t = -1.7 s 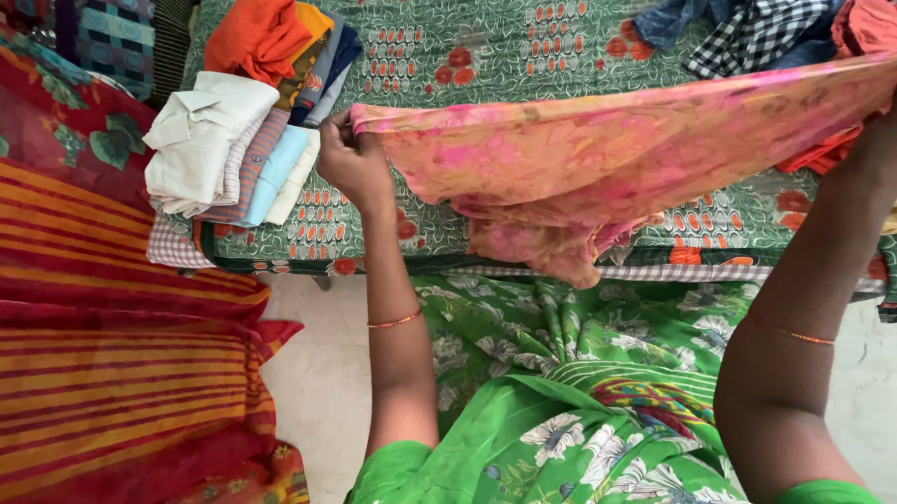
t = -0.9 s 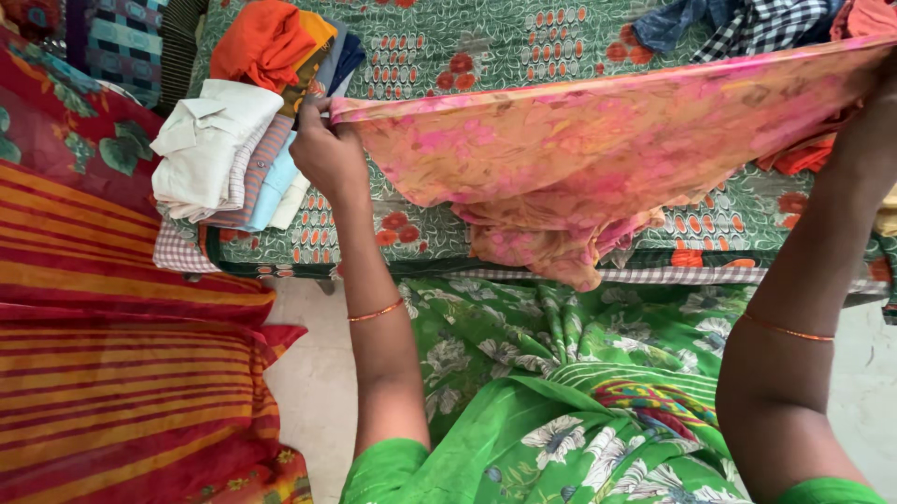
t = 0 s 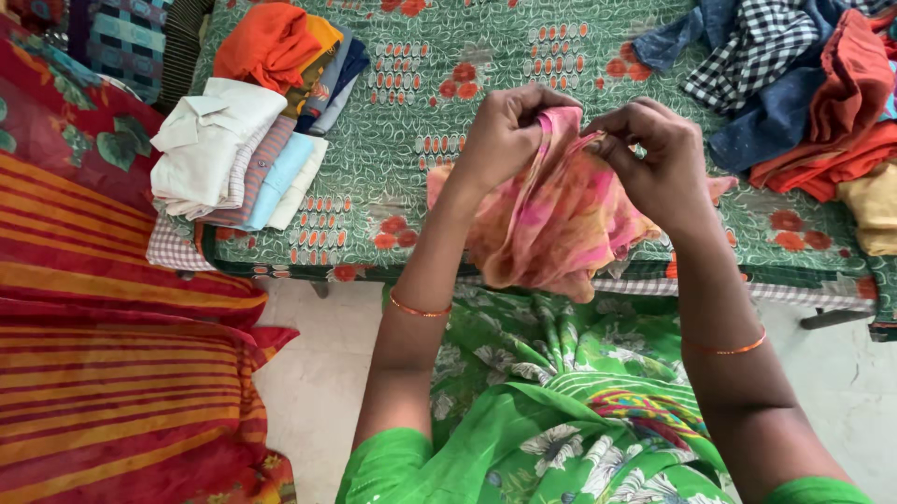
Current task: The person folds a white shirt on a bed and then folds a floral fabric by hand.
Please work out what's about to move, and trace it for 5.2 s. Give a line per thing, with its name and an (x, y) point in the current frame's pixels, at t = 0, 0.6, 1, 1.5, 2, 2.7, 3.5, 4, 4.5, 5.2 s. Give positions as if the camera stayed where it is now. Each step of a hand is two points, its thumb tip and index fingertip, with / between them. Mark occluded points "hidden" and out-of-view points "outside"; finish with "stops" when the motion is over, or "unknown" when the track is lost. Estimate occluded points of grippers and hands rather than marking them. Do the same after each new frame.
pink and orange floral fabric: (554, 210) (556, 220) (573, 214) (568, 197) (558, 184) (556, 162) (577, 157) (558, 226) (553, 231) (555, 222)
left hand: (556, 116)/(573, 108) (554, 129)/(567, 72) (574, 180)/(542, 113) (557, 194)/(524, 138) (474, 127)/(478, 117) (456, 100)/(462, 82) (423, 55)/(414, 32) (523, 180)/(531, 173) (516, 181)/(524, 177) (530, 198)/(535, 197)
right hand: (595, 141)/(597, 129) (576, 136)/(577, 106) (579, 112)/(592, 104) (596, 87)/(614, 92) (653, 61)/(668, 71) (671, 92)/(666, 64) (721, 86)/(712, 71) (535, 176)/(533, 167) (533, 199)/(539, 174) (538, 190)/(548, 181)

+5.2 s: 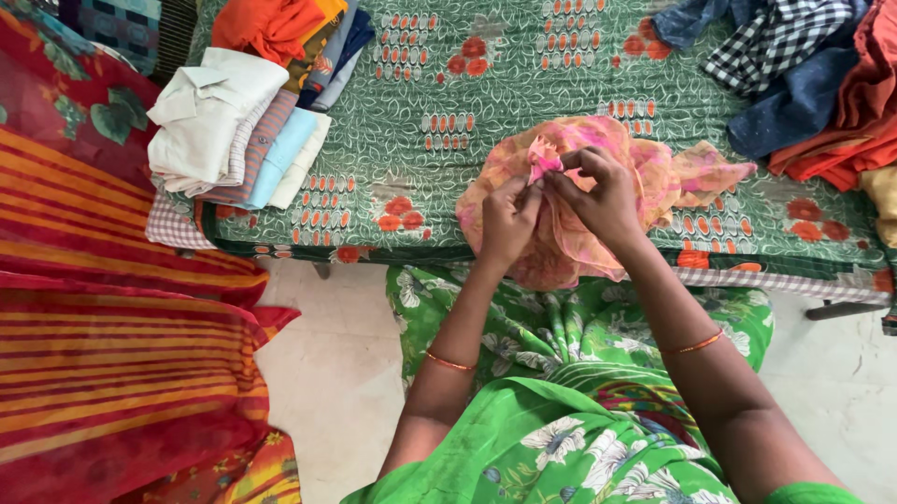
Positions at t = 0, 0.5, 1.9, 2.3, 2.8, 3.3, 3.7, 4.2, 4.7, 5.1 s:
pink and orange floral fabric: (563, 210) (559, 212) (566, 203) (567, 210) (566, 211) (567, 213) (569, 214) (568, 219) (567, 219) (561, 189)
left hand: (538, 185)/(544, 184) (539, 185)/(544, 185) (545, 195)/(552, 193) (545, 199)/(551, 201) (548, 201)/(552, 195) (548, 198)/(554, 192) (548, 199)/(558, 196) (548, 204)/(562, 201) stops
right hand: (548, 177)/(559, 167) (558, 188)/(560, 180) (558, 197)/(562, 188) (557, 203)/(570, 189) (563, 197)/(568, 183) (566, 202)/(563, 187) (564, 201)/(561, 185) (557, 205)/(558, 184) (554, 202)/(557, 185) (557, 196)/(576, 175)

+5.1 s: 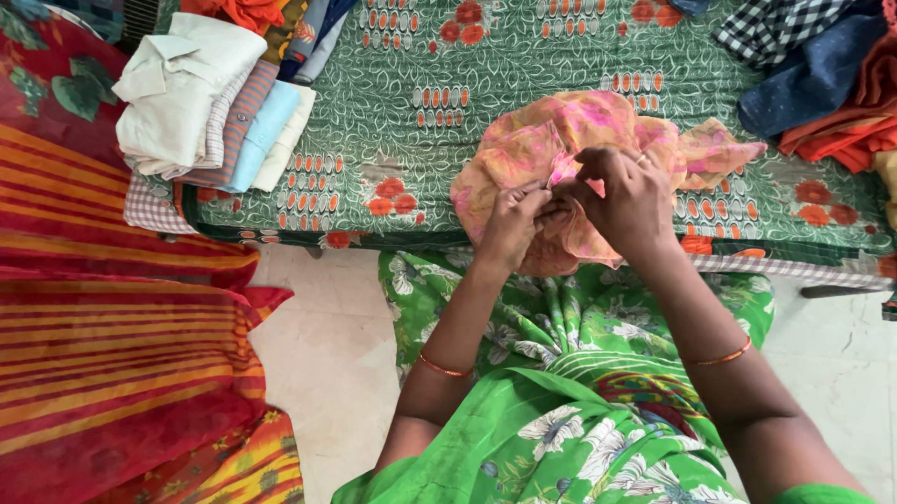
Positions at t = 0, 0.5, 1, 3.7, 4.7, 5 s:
pink and orange floral fabric: (563, 175) (565, 176) (576, 205) (559, 27) (593, 45) (597, 107)
left hand: (546, 190)/(565, 189) (553, 188)/(565, 172) (575, 129)/(579, 109) outside outside outside
right hand: (560, 184)/(581, 162) (573, 182)/(583, 165) (584, 156)/(612, 116) unknown

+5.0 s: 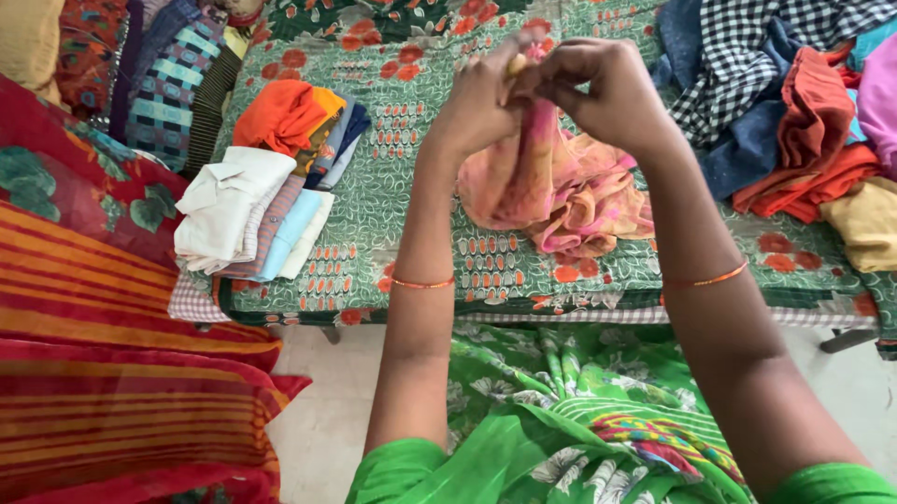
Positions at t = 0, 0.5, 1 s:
pink and orange floral fabric: (547, 175) (532, 179) (515, 184)
left hand: (527, 99)/(516, 46) (507, 112)/(490, 99) (483, 122)/(480, 114)
right hand: (546, 90)/(538, 81) (535, 102)/(527, 99) (518, 111)/(517, 108)

